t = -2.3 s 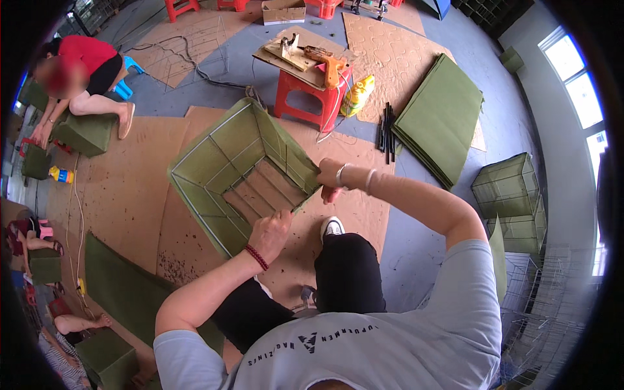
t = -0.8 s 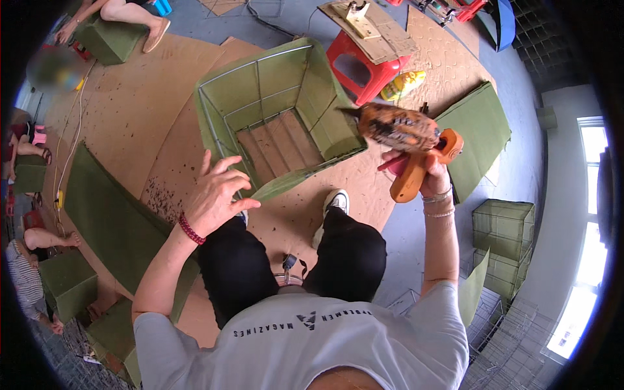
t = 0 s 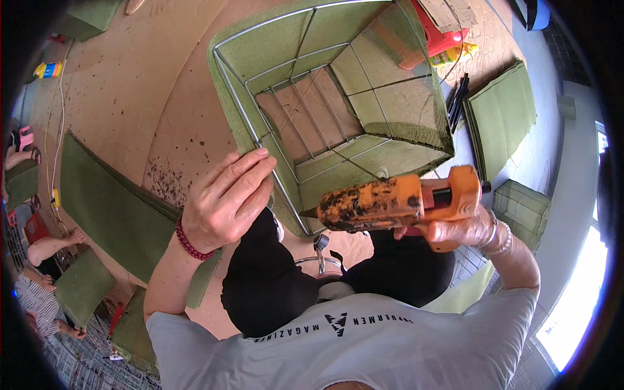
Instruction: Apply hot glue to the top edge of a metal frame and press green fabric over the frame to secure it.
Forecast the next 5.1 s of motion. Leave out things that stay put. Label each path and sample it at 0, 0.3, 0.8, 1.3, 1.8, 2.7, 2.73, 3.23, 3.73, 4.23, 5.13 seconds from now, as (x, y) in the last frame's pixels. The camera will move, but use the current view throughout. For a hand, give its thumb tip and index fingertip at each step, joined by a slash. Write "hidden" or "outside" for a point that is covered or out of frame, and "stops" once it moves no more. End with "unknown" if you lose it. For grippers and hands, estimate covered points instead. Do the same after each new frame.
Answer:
orange hot glue gun: (395, 203) (390, 210) (388, 203) (393, 218) (400, 227) (406, 232) (406, 232) (413, 232) (422, 231) (428, 228) (437, 226)
left hand: (262, 188)/(264, 179) (263, 188)/(266, 178) (264, 187)/(265, 180) (272, 222)/(278, 210) (276, 241)/(287, 230) (281, 253)/(288, 240) (281, 252)/(288, 240) (281, 247)/(295, 240) (282, 247)/(297, 241) (288, 248)/(292, 239) (293, 249)/(295, 239)
right hand: (427, 235)/(399, 197) (409, 252)/(391, 213) (407, 243)/(391, 203) (407, 259)/(396, 220) (407, 272)/(406, 235) (412, 282)/(412, 238) (412, 282)/(413, 238) (419, 277)/(423, 238) (428, 277)/(424, 231) (437, 276)/(431, 231) (446, 274)/(439, 225)

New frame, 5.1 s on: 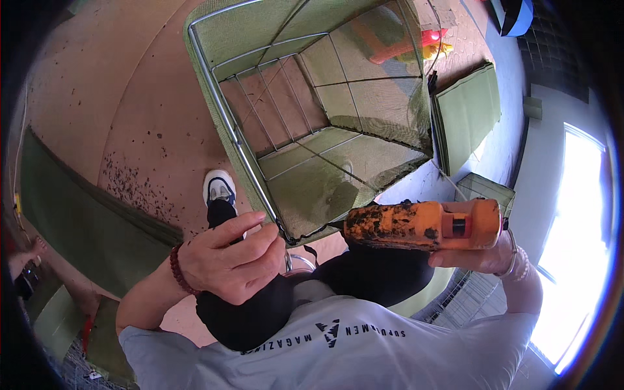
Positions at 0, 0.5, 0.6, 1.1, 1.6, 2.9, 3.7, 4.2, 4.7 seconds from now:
wire basket frame covered in green fabric: (300, 109) (300, 109) (299, 109) (300, 109) (301, 110) (299, 110) (299, 112) (300, 114) (312, 96)
orange hot glue gun: (421, 225) (425, 219) (423, 218) (425, 217) (431, 215) (427, 209) (405, 228) (398, 231) (464, 196)
right hand: (431, 271)/(420, 223) (438, 270)/(429, 223) (439, 270)/(431, 223) (439, 262)/(440, 224) (445, 260)/(446, 222) (444, 257)/(447, 218) (421, 276)/(425, 237) (423, 281)/(425, 237) (464, 241)/(441, 201)

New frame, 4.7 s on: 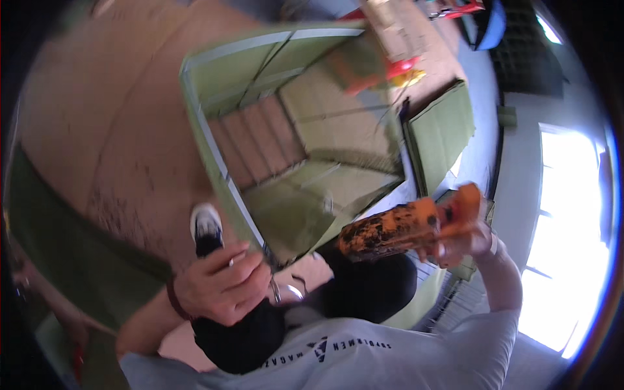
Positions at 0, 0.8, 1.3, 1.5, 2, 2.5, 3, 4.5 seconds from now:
wire basket frame covered in green fabric: (288, 141) (293, 132) (285, 149) (295, 151) (298, 156) (299, 151) (299, 152) (306, 142)
orange hot glue gun: (409, 226) (411, 41) (404, 45) stops
left hand: (259, 286)/(263, 276) (213, 262)/(209, 263) (252, 276)/(259, 273) (256, 268)/(263, 266) (268, 262)/(270, 263) (265, 265)/(269, 268) (266, 262)/(275, 262) (274, 238)/(266, 243)
right hand: (437, 257)/(413, 224) (428, 52)/(424, 43) (319, 275)/(307, 273) (310, 271)/(296, 269) (306, 254)/(297, 241) (307, 254)/(310, 248) (306, 268)/(301, 264) (319, 225)/(316, 209)

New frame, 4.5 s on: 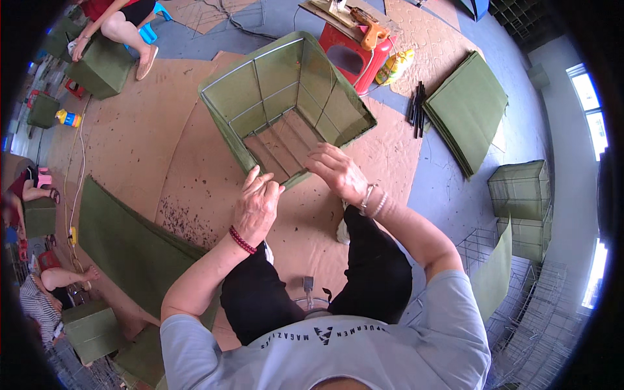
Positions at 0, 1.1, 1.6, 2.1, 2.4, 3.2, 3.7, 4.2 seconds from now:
left hand: (280, 188)/(274, 191) (261, 133)/(272, 119) (276, 185)/(265, 188) (278, 173)/(268, 178) (276, 171)/(273, 165) (276, 177)/(278, 173) (277, 164)/(277, 160) (276, 168)/(269, 171)
right hand: (318, 177)/(308, 160) (302, 166)/(302, 157) (294, 171)/(317, 162) (295, 152)/(294, 141) (284, 182)/(274, 168) (264, 179)/(284, 170) (287, 175)/(275, 165) (281, 169)/(281, 164)

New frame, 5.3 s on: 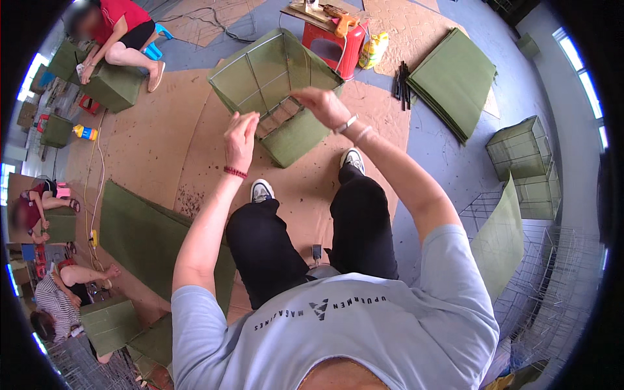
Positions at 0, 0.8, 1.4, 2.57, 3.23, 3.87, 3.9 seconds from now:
wire basket frame covered in green fabric: (277, 93) (288, 79) (285, 87) (270, 87) (275, 80) (266, 80) (266, 80)
orange hot glue gun: (342, 19) (342, 19) (342, 19) (348, 6) (280, 55) (254, 77) (254, 77)
left hand: (260, 122)/(262, 118) (320, 108)/(318, 98) (282, 120)/(266, 121) (233, 151)/(233, 136) (228, 139)/(230, 130) (234, 145)/(235, 136) (234, 145)/(235, 136)
right hand: (300, 99)/(292, 93) (337, 91)/(324, 85) (340, 116)/(336, 108) (347, 21)/(349, 24) (326, 97)/(312, 90) (301, 126)/(296, 121) (301, 126)/(295, 121)

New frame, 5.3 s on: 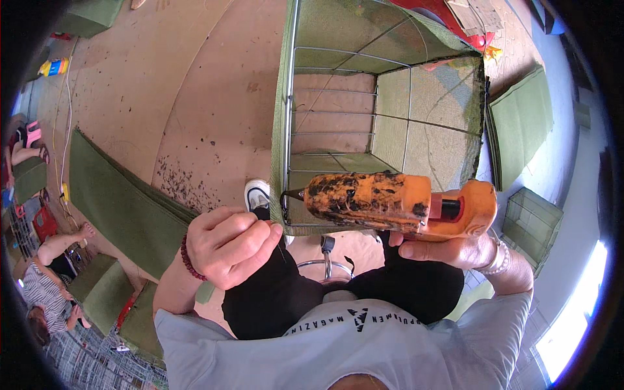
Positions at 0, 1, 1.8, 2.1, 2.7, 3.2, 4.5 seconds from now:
wire basket frame covered in green fabric: (366, 115) (370, 118) (372, 119) (372, 120) (371, 123) stops
orange hot glue gun: (395, 205) (404, 230) (417, 233) (422, 238) (432, 242) (439, 246) (457, 247)
right hand: (400, 255)/(396, 231) (406, 277)/(402, 242) (415, 279)/(414, 248) (416, 282)/(418, 254) (424, 282)/(424, 257) (429, 284)/(428, 255) (446, 284)/(447, 259)

